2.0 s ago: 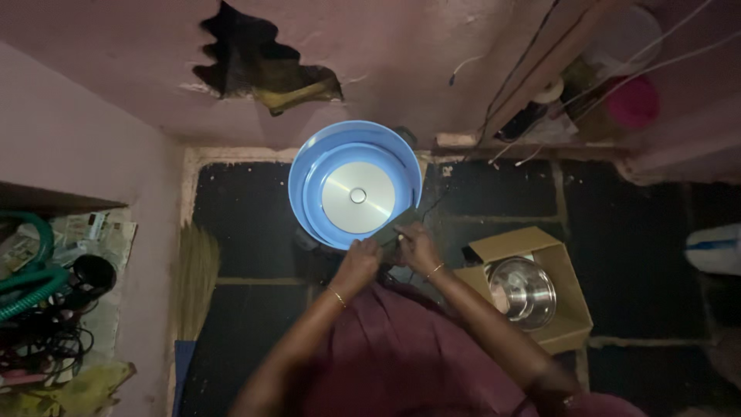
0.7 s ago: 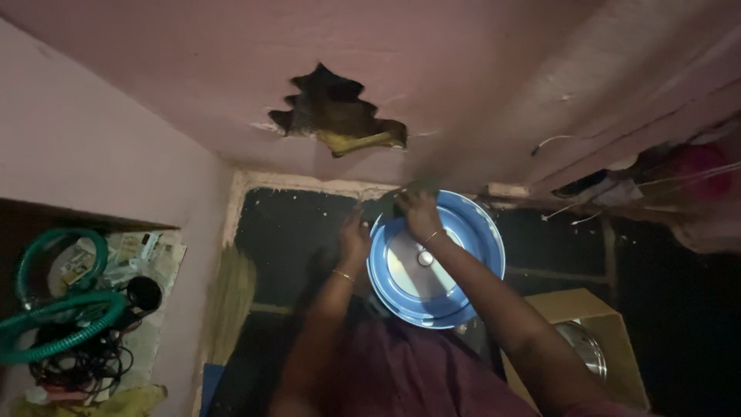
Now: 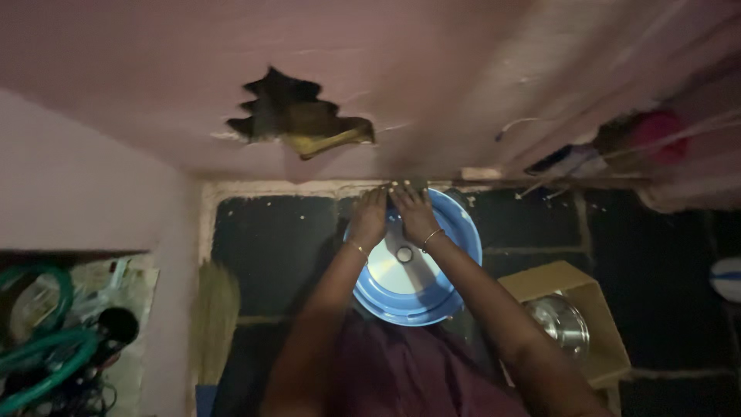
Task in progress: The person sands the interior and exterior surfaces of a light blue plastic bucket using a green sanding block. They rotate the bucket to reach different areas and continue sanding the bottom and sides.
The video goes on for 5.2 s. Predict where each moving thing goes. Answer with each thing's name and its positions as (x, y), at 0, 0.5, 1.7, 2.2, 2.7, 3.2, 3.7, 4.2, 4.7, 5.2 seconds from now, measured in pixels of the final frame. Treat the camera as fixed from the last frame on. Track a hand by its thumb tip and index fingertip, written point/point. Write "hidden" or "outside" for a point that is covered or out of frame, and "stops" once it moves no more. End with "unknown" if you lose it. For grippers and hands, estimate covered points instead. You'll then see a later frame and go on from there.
light blue bucket-shaped cooker body: (412, 256) (412, 256) (399, 266) (405, 267) (409, 263) (407, 254) (412, 249) (412, 251) (407, 251) (411, 263)
dark green sanding pad: (391, 199) (455, 215) (361, 308) (345, 275) (352, 226) (407, 186) (433, 188) (344, 228) (356, 287) (379, 296)
left hand: (378, 214)/(383, 186) (454, 227)/(461, 212) (357, 315)/(362, 299) (375, 299)/(343, 284) (344, 236)/(347, 217) (418, 188)/(421, 185) (430, 193)/(436, 186) (345, 233)/(339, 243) (350, 283)/(346, 281) (367, 294)/(368, 283)
right hand: (408, 220)/(393, 189) (460, 244)/(469, 216) (428, 308)/(424, 298) (420, 294)/(424, 289) (428, 294)/(429, 290) (429, 289)/(429, 282) (430, 285)/(431, 278) (427, 285)/(430, 281) (419, 284)/(425, 279) (388, 300)/(390, 289)

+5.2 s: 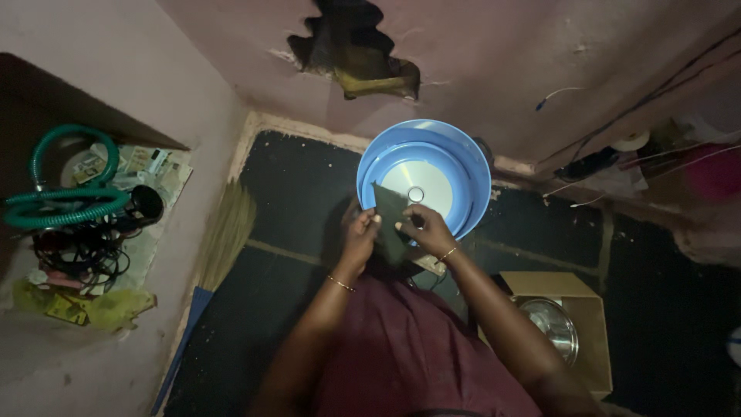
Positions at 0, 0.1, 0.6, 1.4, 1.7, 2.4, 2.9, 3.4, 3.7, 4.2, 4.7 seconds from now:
dark green sanding pad: (390, 222) (397, 207) (393, 233) (386, 246) (425, 263) (465, 241) (392, 237) (389, 170) (422, 144) (466, 152) (402, 155)
left hand: (379, 218)/(382, 211) (373, 218)/(371, 208) (383, 228)/(371, 195) (403, 231)/(381, 226) (438, 256)/(413, 269) (469, 278)/(458, 265) (384, 246)/(386, 236) (383, 185)/(392, 169) (403, 160)/(417, 145) (456, 126)/(476, 143) (403, 174)/(397, 174)
right hand: (398, 225)/(402, 217) (410, 213)/(412, 207) (410, 221)/(413, 211) (371, 254)/(373, 242) (416, 273)/(415, 270) (466, 260)/(462, 250) (394, 248)/(396, 248) (385, 185)/(375, 189) (393, 153)/(397, 155) (429, 152)/(441, 144) (384, 175)/(389, 154)

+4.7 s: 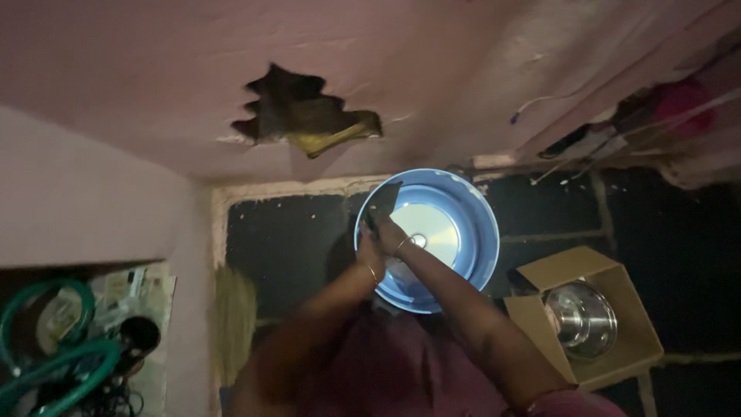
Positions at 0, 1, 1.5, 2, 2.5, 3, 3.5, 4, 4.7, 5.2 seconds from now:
light blue bucket-shaped cooker body: (426, 241) (424, 250) (418, 233) (420, 245) (416, 256) (407, 254) stops
dark green sanding pad: (381, 205) (415, 295) (523, 228) (518, 235) (443, 275) (432, 227) (418, 239) (416, 276) (433, 289) (421, 244)
left hand: (389, 227)/(383, 225) (366, 274)/(356, 255) (441, 292)/(441, 291) (447, 282)/(441, 279) (425, 245)/(416, 253) (401, 226)/(398, 225) (374, 211)/(393, 217) (376, 218)/(403, 220) (381, 218)/(393, 214) (382, 216)/(395, 213)
right hand: (369, 230)/(367, 207) (432, 306)/(427, 300) (523, 238)/(517, 231) (518, 240)/(522, 237) (427, 307)/(429, 288) (435, 213)/(442, 194) (389, 257)/(390, 222) (397, 295)/(387, 269) (417, 305)/(410, 281) (400, 265)/(398, 234)

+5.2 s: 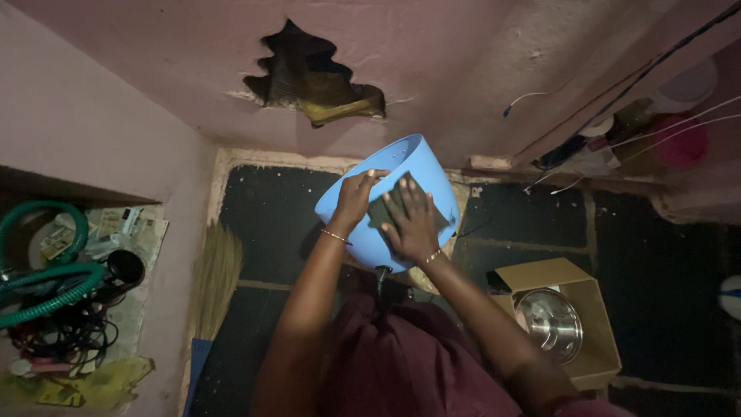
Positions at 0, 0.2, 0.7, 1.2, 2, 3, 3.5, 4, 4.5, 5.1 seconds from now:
dark green sanding pad: (406, 208) (413, 241) (412, 197) (439, 238) (424, 178) (387, 215) (413, 246) (443, 219) (388, 210) (448, 185)
left hand: (373, 170)/(386, 173) (371, 167)/(385, 171) (373, 169)/(386, 171) (378, 172)/(387, 174) (365, 230)/(345, 204) (346, 230)/(339, 197) (349, 227)/(339, 197) (348, 231)/(338, 200) (350, 228)/(337, 199) (353, 236)/(338, 209)
right hand: (383, 226)/(386, 195) (398, 256)/(400, 231) (392, 199)/(398, 166) (435, 235)/(446, 209) (423, 166)/(429, 147) (375, 238)/(354, 214) (398, 272)/(384, 247) (445, 216)/(449, 190) (367, 225)/(368, 195) (447, 169)/(449, 169)

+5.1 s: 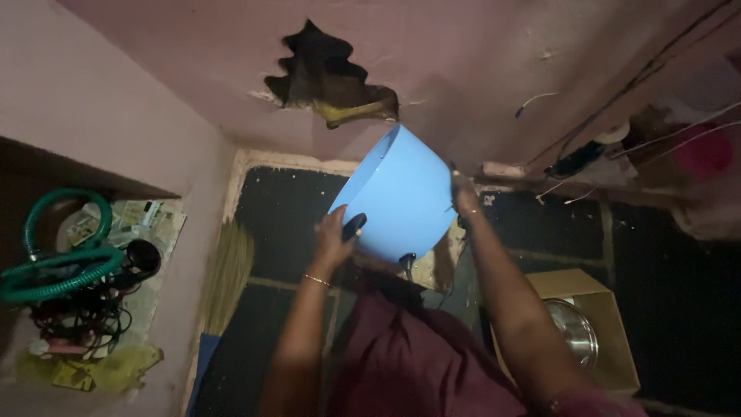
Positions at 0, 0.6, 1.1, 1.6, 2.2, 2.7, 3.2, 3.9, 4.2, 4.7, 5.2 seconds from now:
light blue bucket-shaped cooker body: (396, 197) (440, 211) (455, 230) (427, 221) (402, 217) (405, 223) (410, 211) (405, 206) stops
dark green sanding pad: (454, 188) (516, 226) (520, 206) (451, 184) (425, 183) (517, 220) (484, 221) (397, 200) (403, 192) (407, 190) (413, 217)
left hand: (357, 233)/(344, 206) (409, 260)/(397, 232) (406, 272)/(396, 240) (374, 254)/(371, 241) (350, 243)/(350, 232) (347, 249)/(353, 250) (354, 217)/(361, 226) (398, 243)/(397, 219) (404, 228)/(401, 206) (407, 226)/(406, 200) (408, 255)/(409, 231)
right hand: (453, 171)/(455, 173) (521, 204)/(508, 218) (509, 192)/(534, 196) (441, 171)/(466, 161) (425, 169)/(432, 157) (523, 231)/(517, 232) (492, 228)/(497, 221) (418, 234)/(413, 211) (408, 227)/(411, 204) (414, 223)/(414, 197) (416, 255)/(421, 231)

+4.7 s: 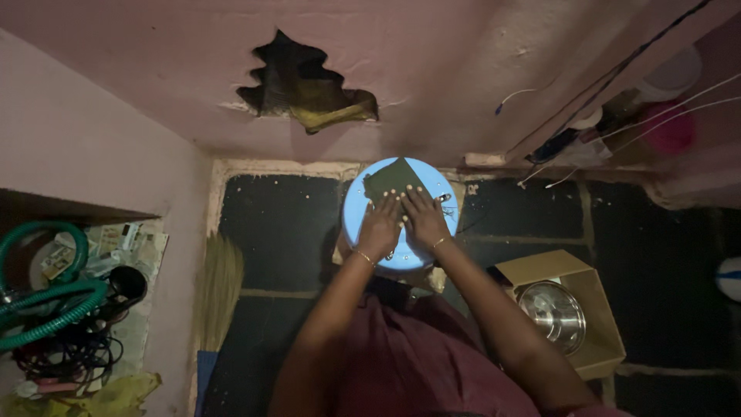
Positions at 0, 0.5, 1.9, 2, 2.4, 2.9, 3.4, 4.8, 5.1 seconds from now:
dark green sanding pad: (396, 189) (405, 216) (406, 194) (405, 200) (412, 221) (433, 237) (435, 230) (396, 210) (396, 220)
left hand: (400, 226)/(397, 199) (404, 255)/(403, 231) (388, 230)/(387, 204) (386, 235)/(385, 211) (406, 260)/(399, 228) (413, 228)/(413, 196) (413, 223)/(416, 191) (374, 224)/(378, 200) (375, 240)/(378, 220)
right hand: (407, 222)/(404, 195) (412, 253)/(414, 229) (400, 215)/(400, 188) (399, 222)/(398, 195) (409, 245)/(408, 217) (422, 262)/(439, 234) (422, 252)/(440, 228) (382, 234)/(378, 215) (391, 231)/(385, 222)

